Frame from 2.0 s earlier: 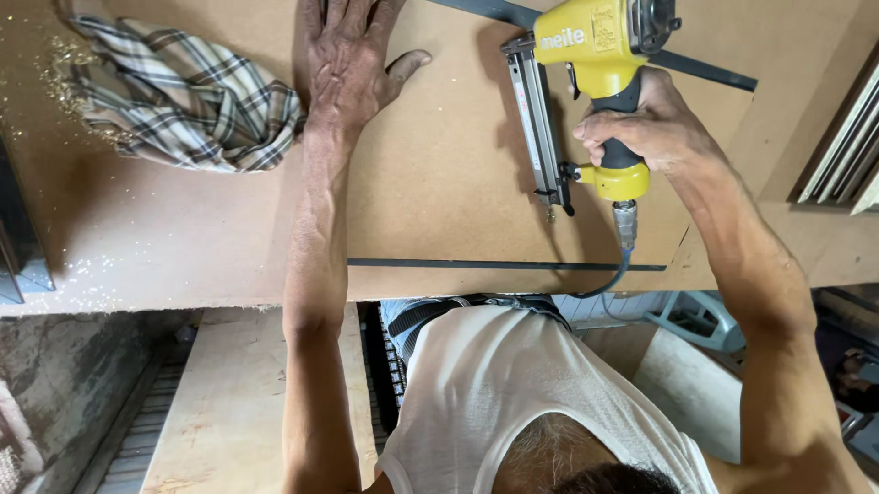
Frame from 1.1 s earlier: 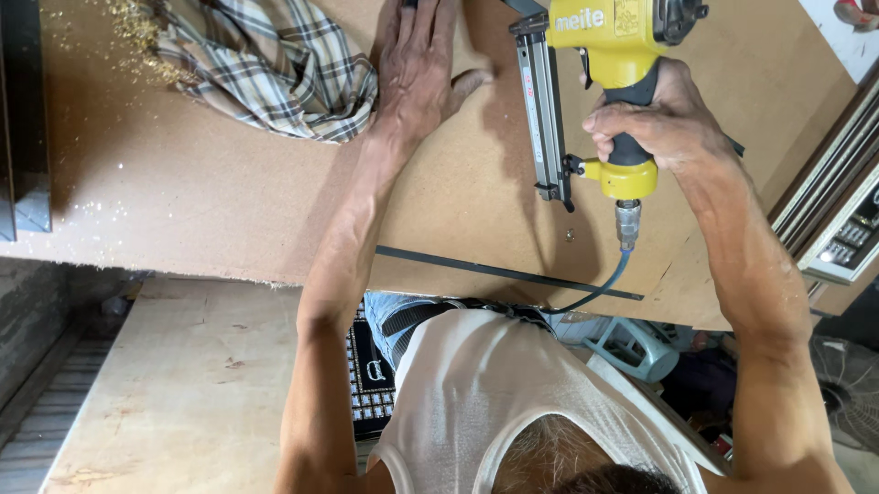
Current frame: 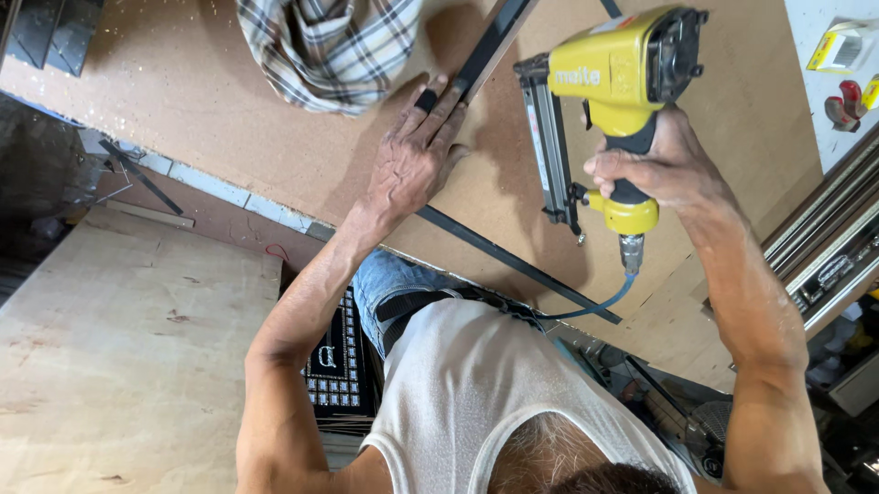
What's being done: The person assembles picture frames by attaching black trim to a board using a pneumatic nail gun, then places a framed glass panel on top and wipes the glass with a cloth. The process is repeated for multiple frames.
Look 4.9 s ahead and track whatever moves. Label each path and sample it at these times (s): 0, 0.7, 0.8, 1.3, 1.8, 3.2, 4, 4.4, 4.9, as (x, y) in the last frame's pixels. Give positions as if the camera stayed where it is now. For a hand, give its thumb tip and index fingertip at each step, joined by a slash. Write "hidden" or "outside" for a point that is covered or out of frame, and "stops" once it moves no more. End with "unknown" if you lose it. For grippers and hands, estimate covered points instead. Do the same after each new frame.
yellow pneumatic nail gun: (614, 117) (534, 179) (532, 181) (532, 264) (527, 268) (577, 316) (612, 352) (622, 353) (660, 337)
left hand: (468, 155)/(462, 107) (446, 180)/(436, 153) (445, 179)/(436, 152) (439, 211)/(444, 180) (429, 195)/(447, 180) (495, 252)/(519, 236) (546, 285)/(564, 267) stops
right hand: (587, 168)/(589, 127) (529, 226)/(532, 194) (526, 226)/(532, 203) (523, 300)/(527, 272) (513, 302)/(517, 288) (547, 340)/(553, 331) (577, 368)/(582, 357) (584, 368)/(586, 363) (634, 345)/(636, 326)

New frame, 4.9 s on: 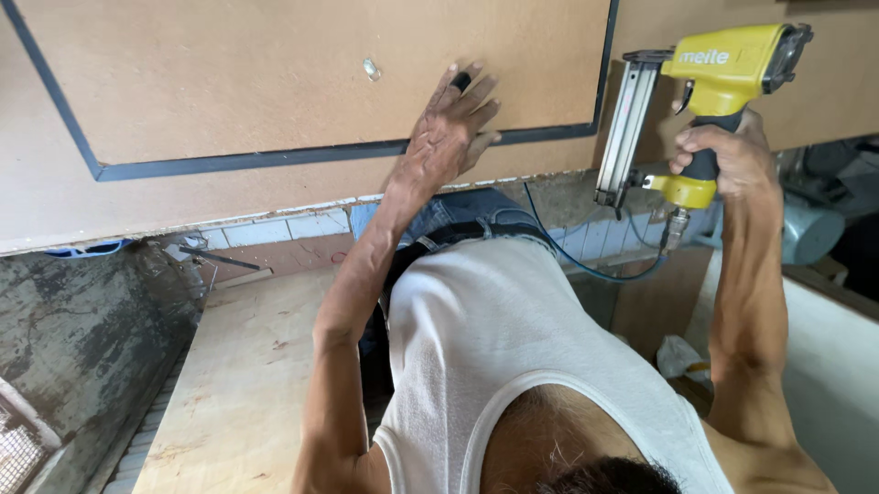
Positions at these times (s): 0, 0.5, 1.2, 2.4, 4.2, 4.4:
yellow pneumatic nail gun: (707, 103) (687, 47) stops
silver picture frame with sword artwork and brown backing: (330, 69) outside (402, 61) outside hidden outside
left hand: (490, 141)/(493, 108) outside (166, 152)/(228, 138) outside (419, 118)/(444, 90) (378, 122)/(400, 96)
right hand: (686, 141)/(682, 111) (583, 42)/(622, 14) (796, 118)/(782, 92) outside unknown

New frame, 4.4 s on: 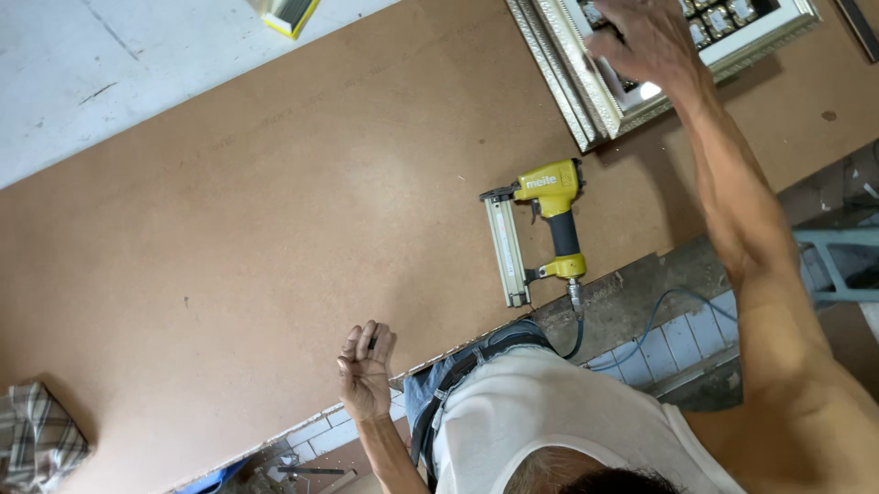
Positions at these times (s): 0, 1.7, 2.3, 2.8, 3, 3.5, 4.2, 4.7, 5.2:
plaid cloth: (37, 436) (37, 436) (37, 436) outside outside outside (142, 414) (51, 296) outside
black-edged frame with glass panel: hidden outside (291, 278) (277, 285) stops
left hand: (338, 360)/(355, 332) outside (174, 381)/(155, 369) outside outside outside (194, 446)/(196, 437) outside outside
right hand: (585, 60)/(599, 22) outside (407, 309)/(414, 261) (390, 358)/(383, 347) (369, 350)/(365, 335) (313, 370)/(311, 348) (158, 380)/(149, 361) (67, 309)/(46, 293) outside

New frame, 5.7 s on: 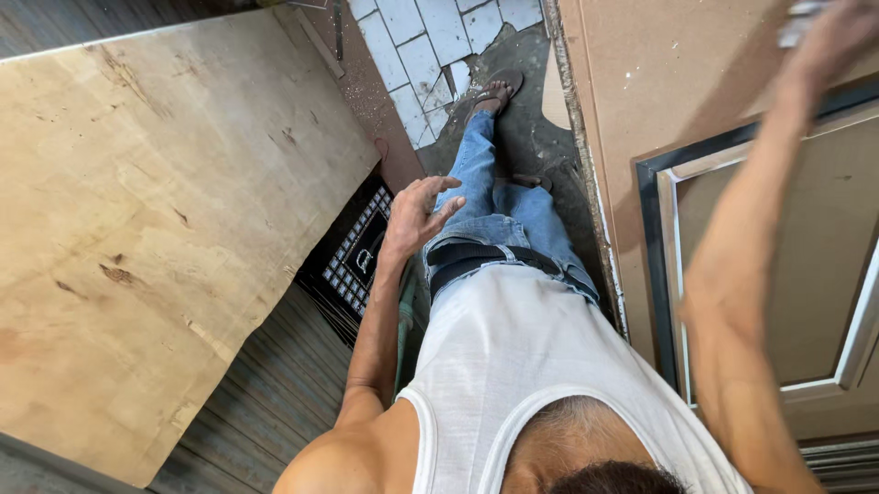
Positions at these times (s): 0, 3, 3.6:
plaid cloth: hidden (737, 368) (766, 313)
left hand: (463, 197)/(456, 181) (730, 76)/(751, 75) (741, 69)/(753, 58)

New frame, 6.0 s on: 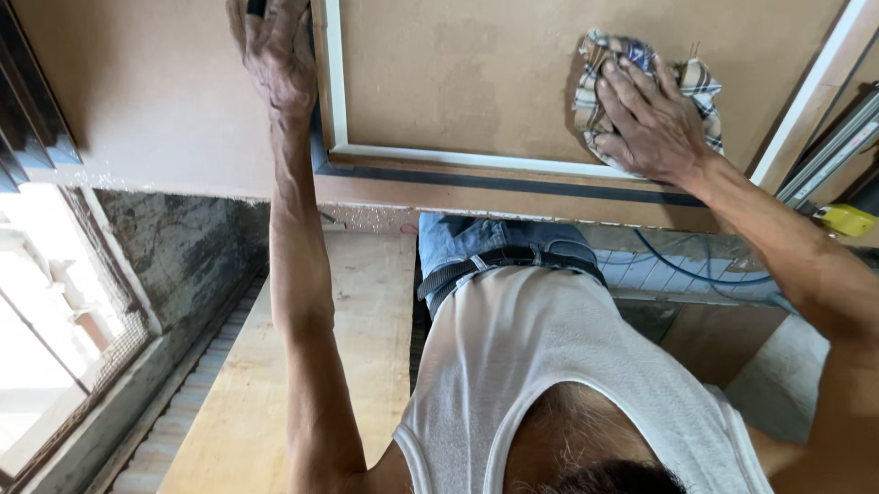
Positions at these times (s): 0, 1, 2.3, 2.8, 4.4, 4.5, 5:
plaid cloth: (646, 99) hidden (660, 37) (608, 90) hidden hidden hidden
left hand: (303, 9)/outside (303, 12)/outside (294, 31)/(296, 12) (296, 21)/(302, 4) outside outside outside

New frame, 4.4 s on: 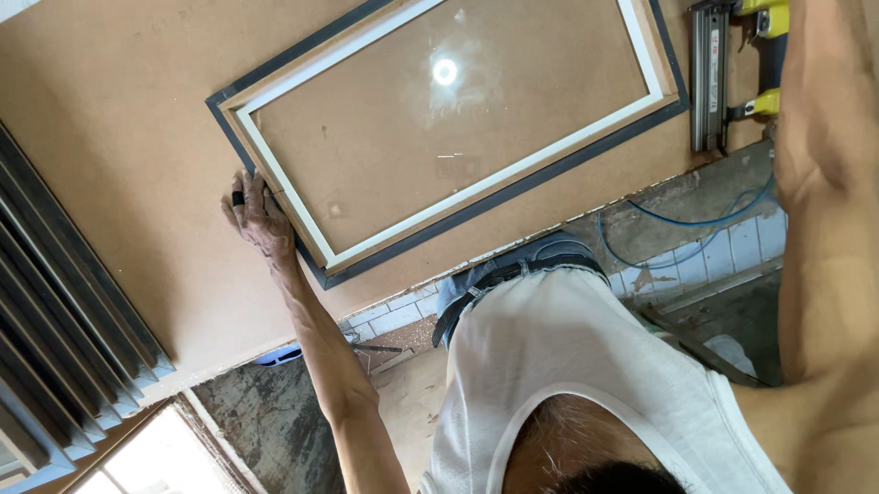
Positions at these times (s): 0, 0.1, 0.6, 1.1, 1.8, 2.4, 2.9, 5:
black sword artwork board with brown back: (579, 386) (579, 386) (579, 386) (579, 386) (579, 386) (571, 394) (581, 384) (470, 111)
left hand: (263, 181)/(258, 163) (259, 177)/(252, 157) outside (463, 45)/outside (511, 205)/(522, 175) (518, 333)/(518, 319) (514, 322)/(513, 303) (214, 175)/(219, 180)

